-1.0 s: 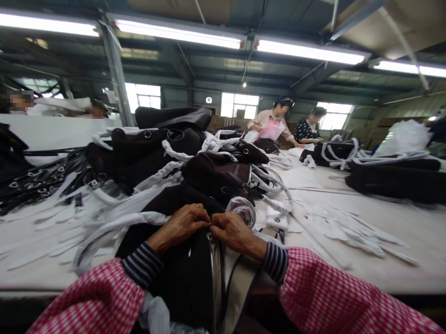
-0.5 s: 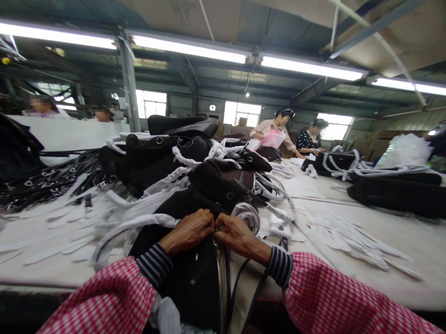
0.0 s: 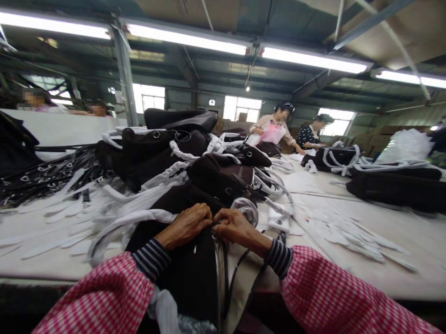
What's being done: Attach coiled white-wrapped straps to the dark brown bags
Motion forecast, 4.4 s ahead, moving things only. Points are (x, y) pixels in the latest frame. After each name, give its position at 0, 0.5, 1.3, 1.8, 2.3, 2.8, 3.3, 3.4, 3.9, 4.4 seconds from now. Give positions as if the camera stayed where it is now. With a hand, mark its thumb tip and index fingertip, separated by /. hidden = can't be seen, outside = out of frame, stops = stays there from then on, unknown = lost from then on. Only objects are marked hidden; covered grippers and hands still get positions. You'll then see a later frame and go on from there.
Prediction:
dark brown bag with white-wrapped handles: (194, 271) (192, 276) (200, 245) (198, 243) (199, 267) (196, 274) (199, 255) (199, 250) stops
left hand: (210, 220)/(210, 223) (211, 221)/(209, 224) (221, 212)/(213, 216) (222, 217)/(217, 220) (224, 218)/(219, 220) (222, 217)/(219, 219) (222, 216)/(218, 222) (221, 215)/(218, 223) (222, 216)/(220, 220) (220, 219)/(218, 225)
right hand: (214, 230)/(214, 225) (217, 231)/(216, 230) (220, 228)/(217, 218) (242, 222)/(239, 225) (256, 232)/(256, 237) (247, 240)/(235, 240) (215, 234)/(217, 234) (213, 222)/(214, 220) (215, 216)/(217, 219) (216, 216)/(217, 219)

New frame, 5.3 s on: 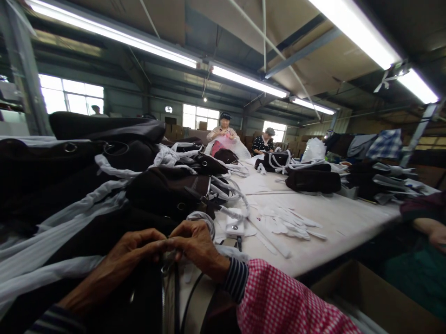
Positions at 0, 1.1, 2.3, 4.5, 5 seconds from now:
dark brown bag with white-wrapped handles: (136, 297) (132, 326) outside (103, 244) (116, 138)
coiled white-wrapped strap: (201, 224) (195, 230) (166, 289) hidden hidden
left hand: (168, 242)/(166, 253) (169, 243)/(167, 249) (108, 296)/(112, 315) unknown
right hand: (160, 239)/(170, 243) (183, 240)/(185, 243) (197, 282)/(189, 284) (136, 326)/(146, 279) unknown

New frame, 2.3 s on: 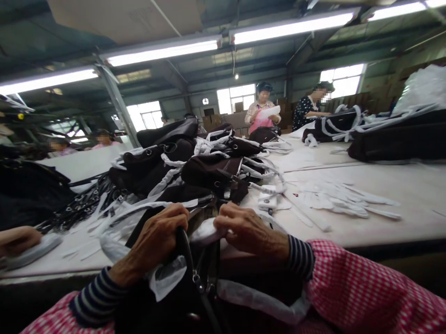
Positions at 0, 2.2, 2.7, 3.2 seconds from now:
dark brown bag with white-wrapped handles: (188, 274) (172, 203) (162, 142) (151, 70)
right hand: (228, 231)/(221, 231) (193, 244)/(198, 225) unknown

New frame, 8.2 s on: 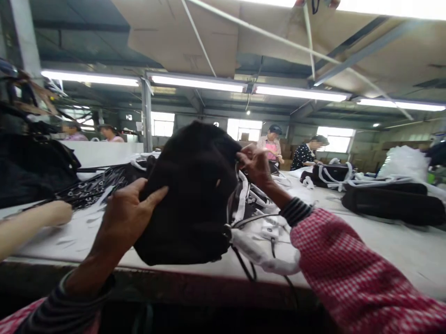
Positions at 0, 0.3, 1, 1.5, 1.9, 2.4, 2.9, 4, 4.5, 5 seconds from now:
dark brown bag with white-wrapped handles: (190, 195) (187, 219) (193, 209) (188, 211) (184, 222) (195, 232) (206, 263) (202, 265) (197, 274) (199, 260)
left hand: (167, 191)/(160, 195) (163, 215)/(156, 209) (260, 234)/(259, 227) (223, 233)/(221, 224) unknown
right hand: (236, 158)/(238, 158) (226, 203)/(223, 184) (233, 180)/(230, 179) (220, 140)/(212, 148) (223, 210)/(226, 208) (235, 230)/(240, 234) (235, 252)/(235, 241) (230, 253)/(229, 250) (227, 235)/(224, 236) (220, 232)/(220, 236)

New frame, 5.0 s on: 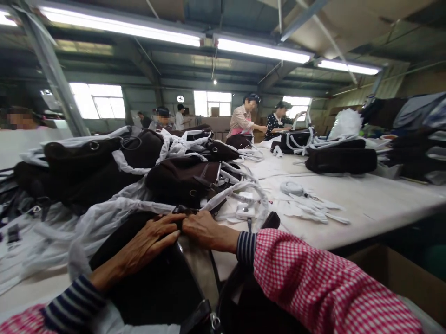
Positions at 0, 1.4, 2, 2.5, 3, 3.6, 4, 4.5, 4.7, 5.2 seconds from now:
dark brown bag with white-wrapped handles: (157, 278) (154, 266) (156, 243) (151, 237) (152, 244) (153, 251) (154, 254) (152, 269) (162, 288) (167, 290)
small yellow-green block: hidden hidden hidden hidden hidden hidden hidden (247, 166) (211, 203) (195, 225)
left hand: (180, 234)/(184, 236) (178, 232)/(185, 223) (176, 231)/(183, 230) (190, 244)/(181, 244) (188, 244)/(181, 247) (191, 243)/(185, 246) (193, 240)/(193, 246) (191, 241)/(192, 249) (192, 239)/(192, 247) (194, 263)/(198, 271)
right hand: (187, 230)/(188, 234) (179, 229)/(181, 223) (189, 239)/(191, 237) (229, 204)/(227, 207) (239, 191)/(237, 193) (233, 193)/(231, 192) unknown

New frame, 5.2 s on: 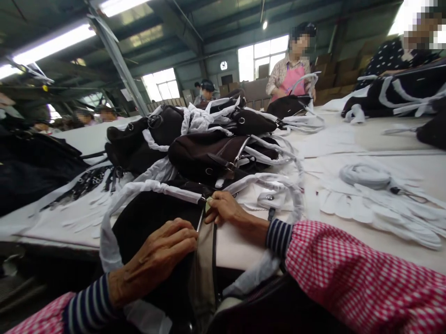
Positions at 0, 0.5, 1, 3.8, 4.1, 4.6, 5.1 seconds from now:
dark brown bag with white-wrapped handles: (164, 260) (167, 264) (163, 262) (176, 223) (167, 230) (176, 217) (177, 216)
coiled white-wrapped strap: (364, 175) (364, 175) (364, 175) (356, 154) (335, 212) (333, 202) (333, 202)
small yellow-green block: (208, 204) (205, 209) (199, 224) hidden hidden hidden hidden
left hand: (192, 243)/(198, 250) (188, 236)/(190, 245) (190, 237)/(198, 243) (206, 201)/(204, 207) (204, 201)/(203, 207) stops
right hand: (209, 202)/(210, 206) (209, 205)/(209, 210) (197, 221)/(203, 220) (352, 157)/(370, 155) (315, 198)/(327, 200) (273, 185)/(268, 189) (298, 165)/(295, 170)

